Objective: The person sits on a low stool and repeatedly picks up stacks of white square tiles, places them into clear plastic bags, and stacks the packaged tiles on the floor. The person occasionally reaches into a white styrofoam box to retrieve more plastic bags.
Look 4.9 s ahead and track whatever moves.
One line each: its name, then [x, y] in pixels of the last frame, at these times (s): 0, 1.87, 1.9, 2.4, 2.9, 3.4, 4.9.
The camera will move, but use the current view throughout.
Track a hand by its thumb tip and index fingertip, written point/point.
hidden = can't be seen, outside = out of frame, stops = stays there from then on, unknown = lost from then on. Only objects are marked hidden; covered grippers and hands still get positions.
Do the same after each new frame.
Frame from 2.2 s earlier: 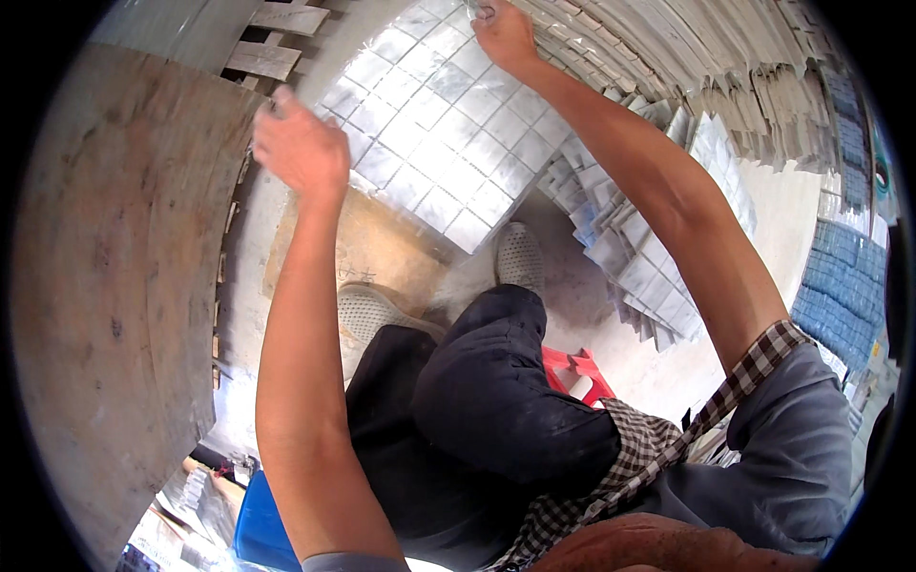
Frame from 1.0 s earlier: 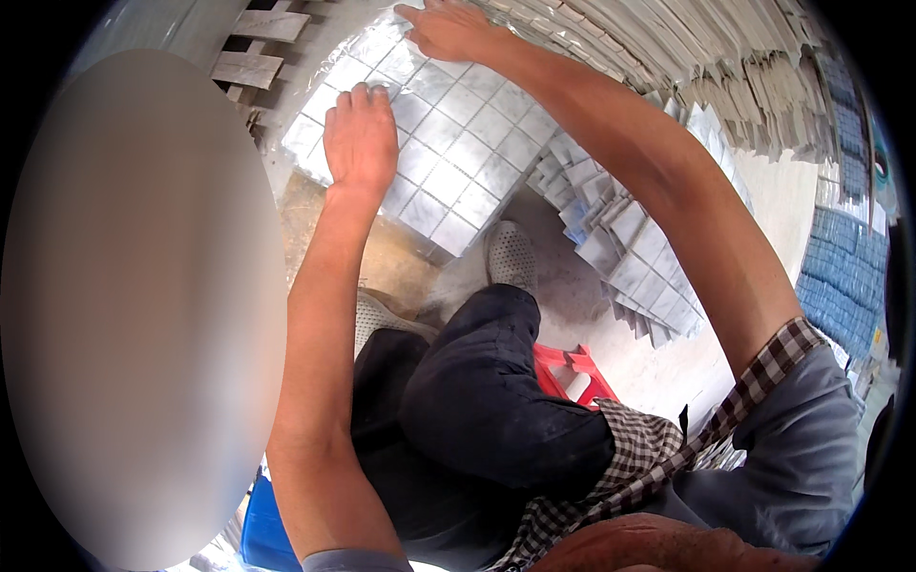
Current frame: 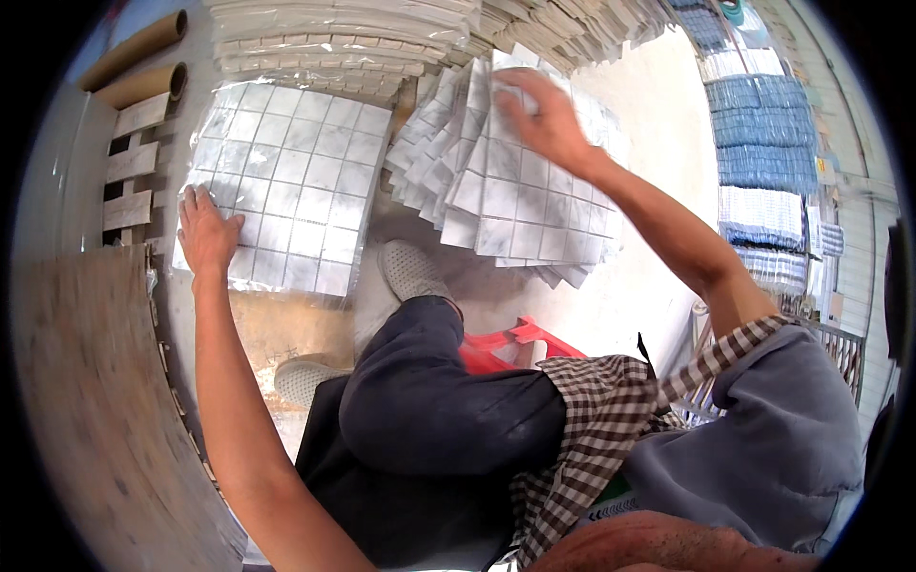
white marble mosaic tile sheet: [547, 179] [541, 173] [539, 169] [549, 174] [581, 162] [677, 173] [284, 188]
left hand: [231, 220]/[199, 186] [219, 225]/[190, 191] [219, 225]/[190, 190] [225, 220]/[192, 186] [224, 210]/[204, 187] [456, 213]/[427, 127] [342, 236]/[354, 232]
right hand: [503, 99]/[495, 76] [611, 131]/[609, 135] [610, 132]/[610, 137] [614, 117]/[610, 121] [675, 108]/[663, 107] [852, 176]/[837, 131] [215, 85]/[231, 70]

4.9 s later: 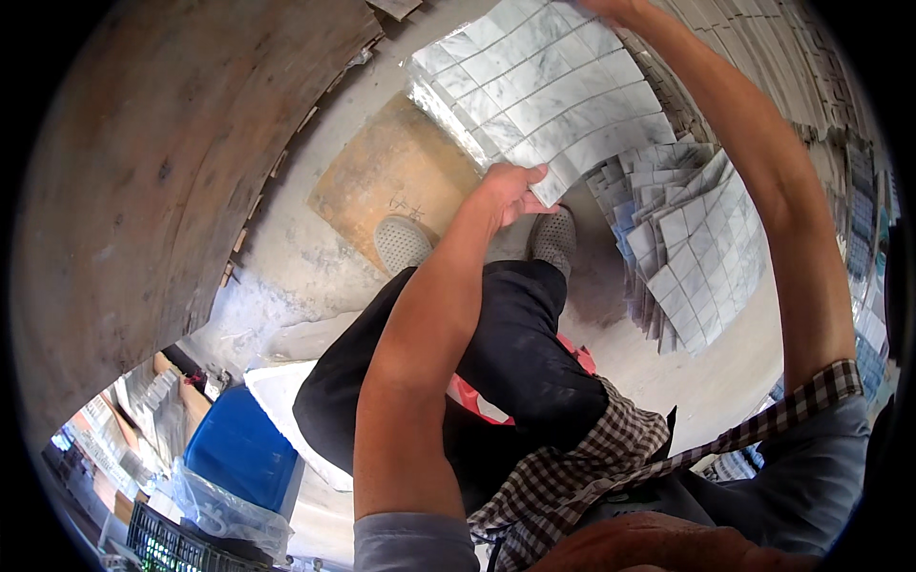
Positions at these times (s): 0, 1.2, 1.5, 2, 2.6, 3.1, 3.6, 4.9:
white marble mosaic tile sheet: [541, 94] [531, 102] [536, 102] [520, 109] [539, 115] stops
left hand: [545, 166]/[548, 173] [500, 143]/[463, 134] [502, 132]/[492, 136] [494, 134]/[487, 140] [468, 93]/[444, 78] [322, 418]/[311, 409] [369, 386]/[347, 392] [370, 387]/[356, 391]
right hand: outside [579, 32]/[590, 32] [587, 31]/[605, 26] [570, 29]/[584, 25] [587, 76]/[596, 80] [486, 210]/[480, 183] [553, 177]/[559, 159] [524, 214]/[534, 189]

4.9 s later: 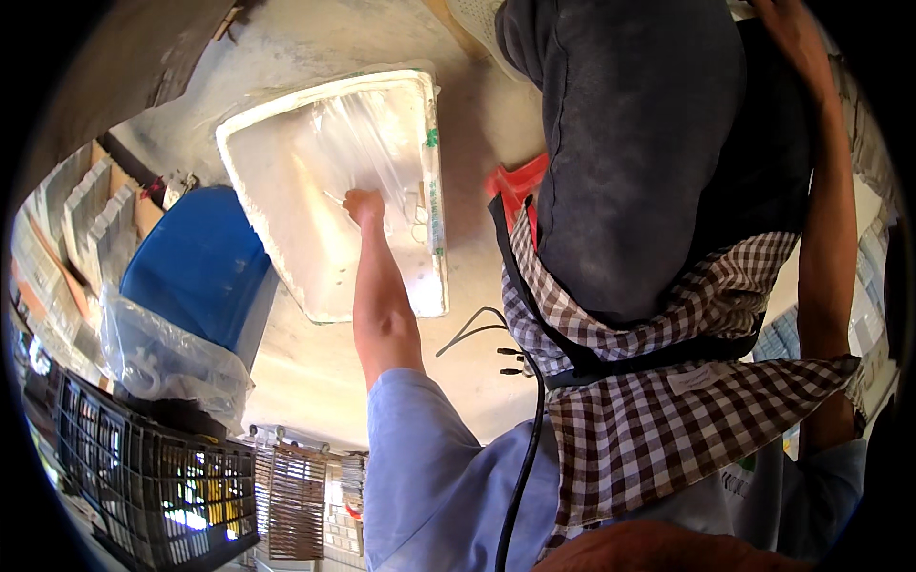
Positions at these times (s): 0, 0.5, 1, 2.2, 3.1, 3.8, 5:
clear plastic sheet: [365, 154] [358, 165] [353, 212] [349, 286] [428, 309] [441, 309] [518, 312]
left hand: [374, 192]/[355, 198] [372, 206]/[372, 217] [349, 256]/[350, 269] [256, 344]/[271, 372] [351, 340]/[332, 316] [370, 341]/[336, 315] [358, 297]/[341, 290]

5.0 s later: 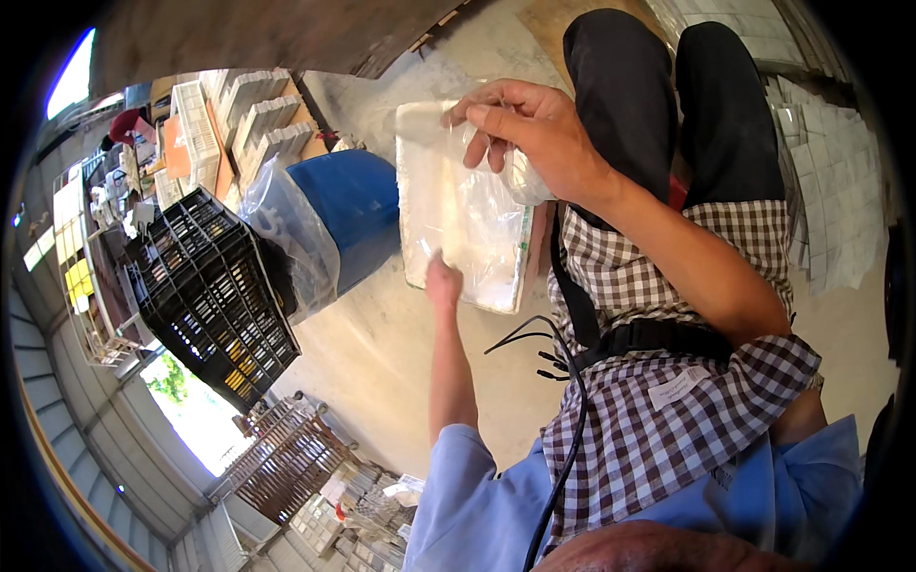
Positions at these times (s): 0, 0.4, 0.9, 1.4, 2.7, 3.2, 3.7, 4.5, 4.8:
clear plastic sheet: [508, 172] [491, 163] [625, 35] [761, 26] [709, 16] [707, 12] [717, 15] stops
left hand: [452, 263]/[442, 254] [484, 183]/[455, 105] [531, 14]/outside outside outside outside [698, 3]/outside stops
right hand: [481, 112]/[465, 115] [495, 144]/[449, 134] unknown

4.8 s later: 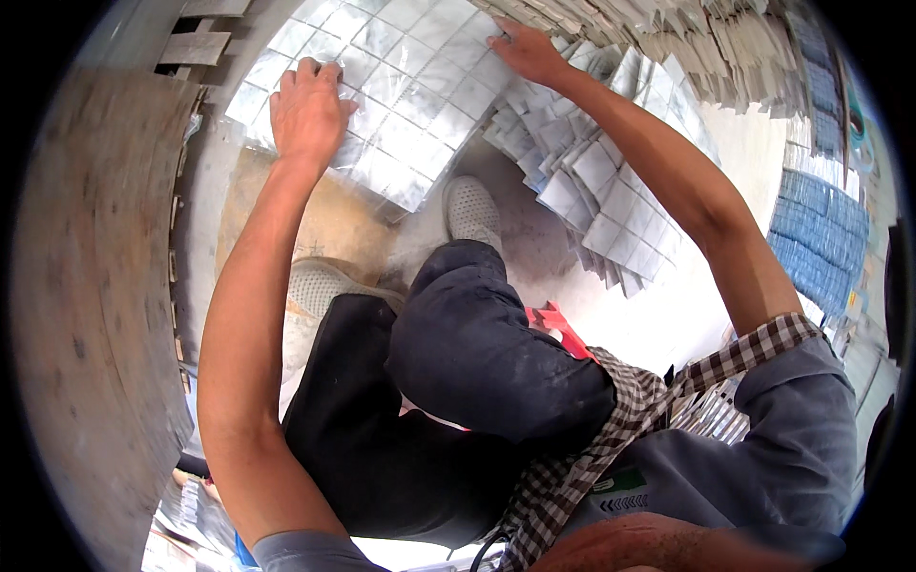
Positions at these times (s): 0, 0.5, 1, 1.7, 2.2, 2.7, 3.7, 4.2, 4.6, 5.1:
white marble mosaic tile sheet: [651, 193] [651, 193] [611, 174] [632, 173] [785, 253] [733, 150] [425, 70] [404, 83] stops
left hand: [346, 104]/[333, 75] [324, 102]/[318, 86] [353, 81]/[353, 62] [555, 176]/[545, 167] [576, 190]/[561, 126] [521, 149]/[508, 144] [425, 147]/[417, 150] [414, 159]/[406, 162] [402, 163]/[391, 172] [404, 157]/[406, 162]
right hand: [486, 40]/[493, 23] [631, 92]/[626, 75] [686, 149]/[679, 156] [693, 148]/[686, 148] [837, 233]/[827, 207] unknown

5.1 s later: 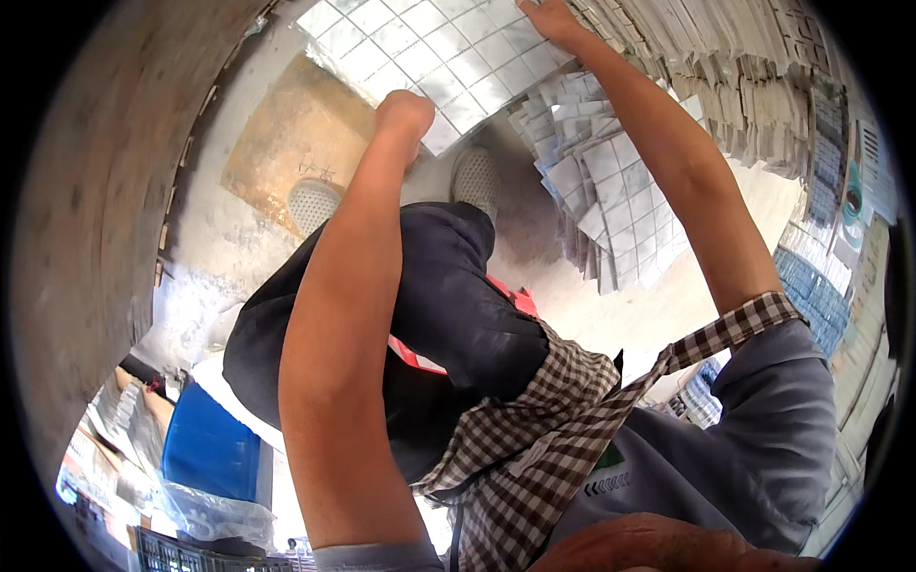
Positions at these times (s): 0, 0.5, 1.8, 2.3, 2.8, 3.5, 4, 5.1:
white marble mosaic tile sheet: [429, 50] [436, 51] [397, 63] stops
clear plastic sheet: hidden hidden [296, 342] [291, 343] [282, 467] [349, 532] [338, 537] [244, 473]
left hand: [417, 108]/[418, 115] [424, 117]/[417, 124] [327, 332]/[314, 348] [317, 364]/[321, 364] [294, 487]/[296, 492] [355, 553]/[343, 551] [330, 555]/[289, 550] outside
right hand: [516, 0]/outside [525, 0]/outside [424, 61]/[394, 40] [425, 46]/[393, 38] [312, 115]/[284, 105] [330, 528]/[324, 527] [330, 544]/[326, 537] [356, 319]/[314, 286]

